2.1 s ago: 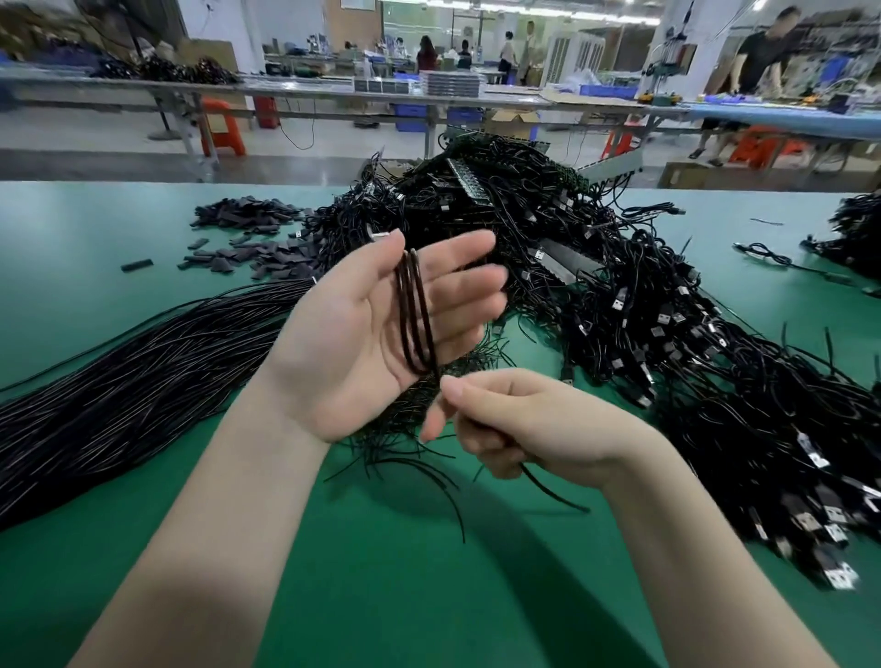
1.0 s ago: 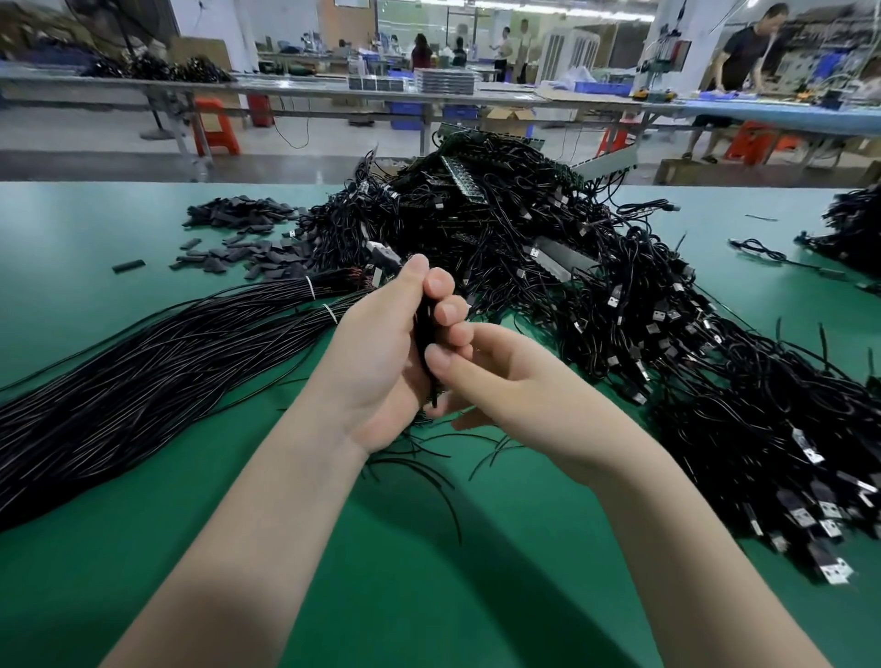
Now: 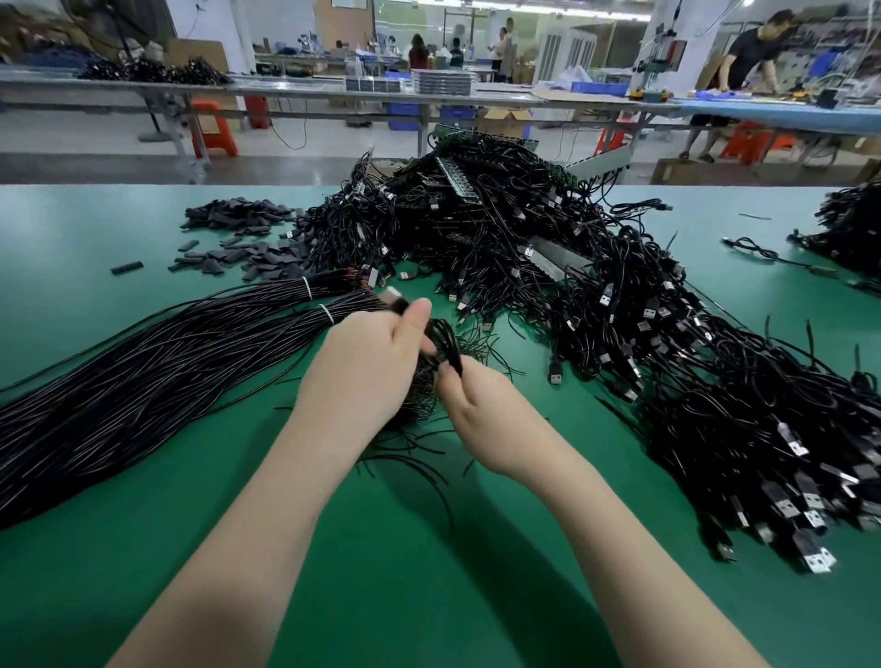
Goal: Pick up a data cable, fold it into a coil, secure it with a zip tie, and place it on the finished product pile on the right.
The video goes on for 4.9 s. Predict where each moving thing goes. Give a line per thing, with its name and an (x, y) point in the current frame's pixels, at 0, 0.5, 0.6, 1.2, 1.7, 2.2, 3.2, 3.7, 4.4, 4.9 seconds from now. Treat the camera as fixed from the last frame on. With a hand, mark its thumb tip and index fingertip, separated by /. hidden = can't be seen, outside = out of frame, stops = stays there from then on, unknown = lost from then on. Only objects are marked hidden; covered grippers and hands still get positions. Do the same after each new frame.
black USB data cable: (443, 342) (464, 435) (458, 442) (476, 480) (411, 381) (415, 384) (421, 398) (440, 403) (415, 376) (414, 377)
thin black tie: hidden hidden hidden hidden hidden (479, 418) (437, 422) (434, 406) (418, 399) (410, 400)
left hand: (418, 290)/(415, 354) (460, 448)/(492, 398) (464, 467)/(485, 424) (482, 492)/(449, 472) (399, 390)/(394, 424) (405, 394)/(392, 428) (419, 400)/(399, 422) (434, 409)/(419, 406) (403, 386)/(417, 410) (398, 383)/(413, 413)
right hand: (439, 364)/(448, 394) (470, 449)/(482, 470) (469, 462)/(482, 483) (461, 462)/(485, 500) (480, 411)/(487, 409) (489, 403)/(492, 400) (459, 402)/(432, 419) (438, 399)/(425, 395) (419, 394)/(429, 415) (403, 409)/(409, 403)

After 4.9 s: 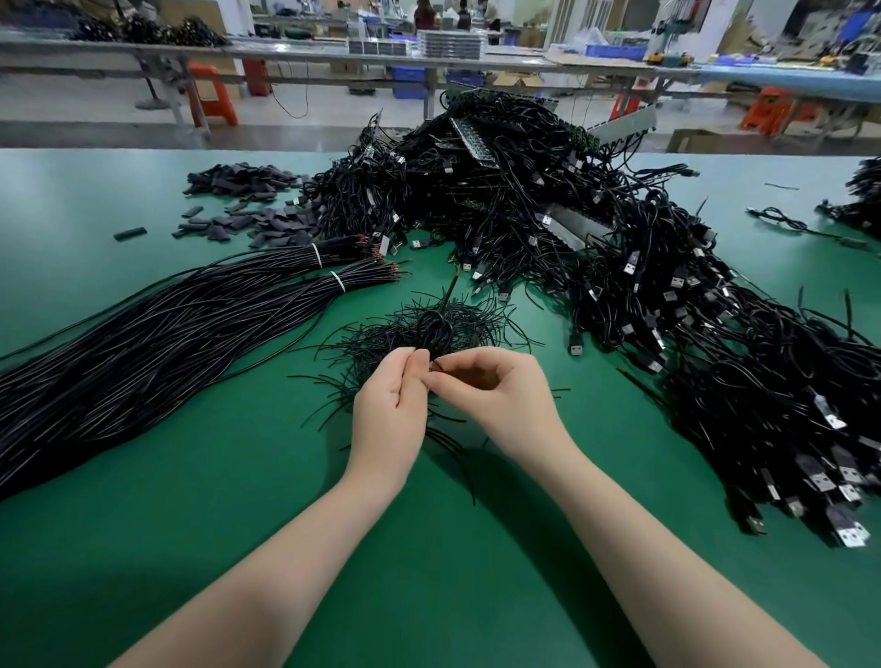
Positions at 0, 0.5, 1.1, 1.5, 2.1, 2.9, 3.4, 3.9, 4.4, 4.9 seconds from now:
black USB data cable: (434, 344) (429, 339) (439, 337) (458, 351) (437, 361) (433, 396) (432, 386) (456, 401) stops
thin black tie: (429, 368) (429, 362) (434, 358) (462, 365) (452, 371) (451, 382) (446, 374) (465, 389) (468, 400) (461, 385)
left hand: (417, 350)/(432, 381) (414, 345)/(440, 382) (421, 343)/(442, 354) (454, 359)/(458, 345) (451, 350)/(436, 391) (449, 377)/(469, 383) (435, 374)/(451, 369) (469, 397)/(478, 386) (461, 413)/(469, 399) (462, 406)/(469, 397)
right hand: (423, 376)/(429, 370) (426, 373)/(432, 367) (434, 367)/(442, 361) (460, 370)/(464, 373) (451, 377)/(456, 386) (483, 369)/(467, 359) (465, 352)/(462, 349) (467, 389)/(464, 407) (466, 394)/(467, 416) (459, 385)/(474, 414)

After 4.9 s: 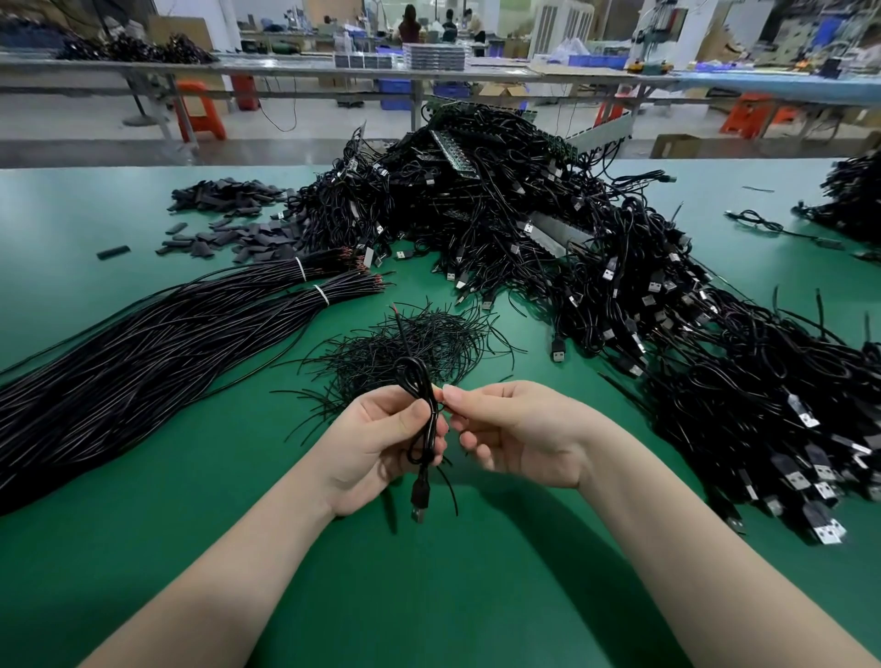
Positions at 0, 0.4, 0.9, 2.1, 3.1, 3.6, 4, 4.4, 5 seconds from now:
black USB data cable: (425, 412) (426, 412) (398, 406) (412, 404) (429, 403) (427, 403) (431, 408) (411, 399) (430, 401)
thin black tie: (438, 397) (438, 405) (416, 393) (428, 395) (438, 393) (437, 389) (444, 395) (427, 393) (442, 393)
left hand: (436, 417)/(447, 407) (437, 417)/(449, 400) (410, 387)/(417, 409) (421, 395)/(427, 400) (435, 392)/(452, 387) (428, 392)/(445, 380) (434, 397)/(452, 384) (428, 382)/(435, 381) (435, 392)/(453, 386)
right hand: (435, 396)/(451, 424) (439, 408)/(434, 412) (442, 382)/(431, 386) (450, 390)/(448, 405) (441, 396)/(448, 402) (436, 370)/(447, 404) (439, 393)/(451, 408) (429, 402)/(431, 399) (440, 393)/(447, 412)

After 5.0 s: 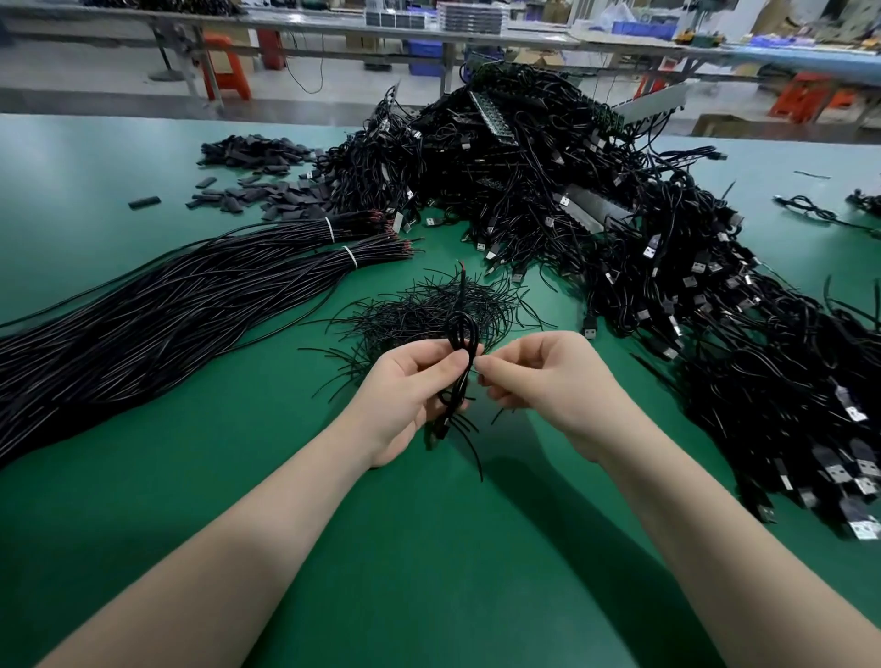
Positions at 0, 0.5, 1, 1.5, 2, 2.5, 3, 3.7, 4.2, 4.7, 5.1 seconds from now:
black USB data cable: (461, 366) (462, 376) (465, 376) (663, 194) hidden hidden hidden hidden hidden hidden hidden
black USB data cable: hidden hidden hidden hidden hidden hidden hidden (223, 249) (475, 283) (528, 374) (542, 329)
left hand: (468, 357)/(485, 353) (465, 340)/(486, 352) (465, 353)/(490, 362) (443, 326)/(475, 336) (392, 305)/(412, 289) (265, 306)/(258, 284) (166, 211)/(172, 220) (183, 333)/(181, 342) (137, 346)/(161, 354) (383, 184)/(380, 200) (441, 164)/(478, 172)
right hand: (472, 359)/(478, 378) (485, 357)/(482, 357) (463, 367)/(478, 344) (651, 224)/(641, 209) (802, 280)/(848, 273) (521, 365)/(522, 352) (528, 366)/(524, 357) (271, 128)/(293, 125) unknown

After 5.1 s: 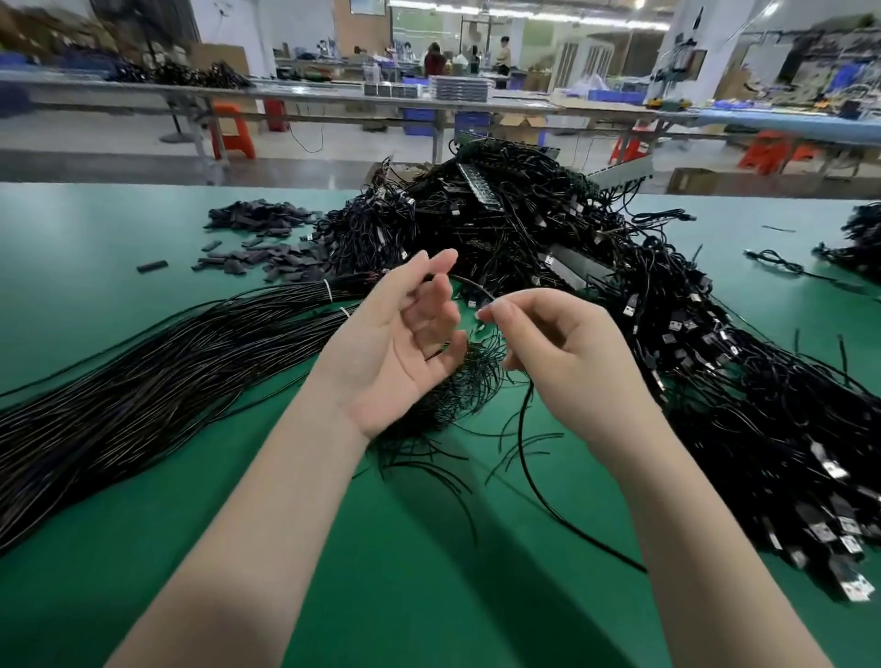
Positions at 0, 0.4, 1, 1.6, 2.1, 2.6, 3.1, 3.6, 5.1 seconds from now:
black USB data cable: (526, 399) (484, 403) (442, 425) (463, 337) (502, 338) (427, 351) (446, 325) (465, 342) (473, 442)
left hand: (429, 254)/(463, 257) (431, 277)/(495, 301) (410, 241)/(475, 273) (446, 274)/(503, 292) (490, 342)/(515, 396) (479, 298)/(477, 375) (447, 262)/(508, 283) (483, 281)/(495, 319) (465, 447)/(432, 435)
right hand: (494, 307)/(479, 317) (444, 359)/(430, 368) (417, 407)/(409, 446) (479, 336)/(457, 383) (535, 303)/(533, 362) (475, 385)/(519, 420) (453, 352)/(448, 402) (433, 378)/(445, 389) (467, 434)/(453, 455)

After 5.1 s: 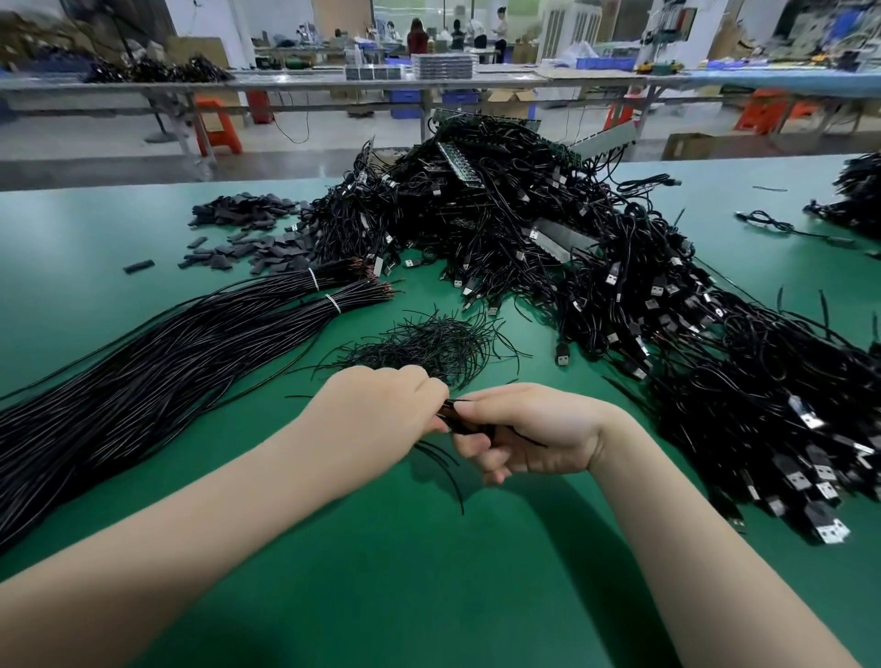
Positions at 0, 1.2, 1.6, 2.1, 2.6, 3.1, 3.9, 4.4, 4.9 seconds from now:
black USB data cable: (454, 416) (435, 300) (444, 305) (460, 327) (483, 341) (493, 295) (473, 270) (477, 261) (479, 270)
thin black tie: hidden hidden (472, 379) (463, 333) (477, 355) (493, 318) (473, 292) (476, 284) (482, 285)
left hand: (446, 421)/(415, 411) (427, 298)/(431, 336) (432, 306)/(436, 343) (449, 326)/(431, 356) (482, 349)/(448, 369) (490, 304)/(490, 341) (467, 279)/(487, 308) (465, 269)/(472, 256) (471, 273)/(501, 283)
right hand: (448, 409)/(436, 429) (471, 373)/(476, 380) (480, 375)/(469, 374) (477, 333)/(465, 328) (472, 351)/(472, 337) (490, 313)/(506, 339) (468, 306)/(469, 292) (477, 294)/(474, 293) (482, 293)/(478, 286)

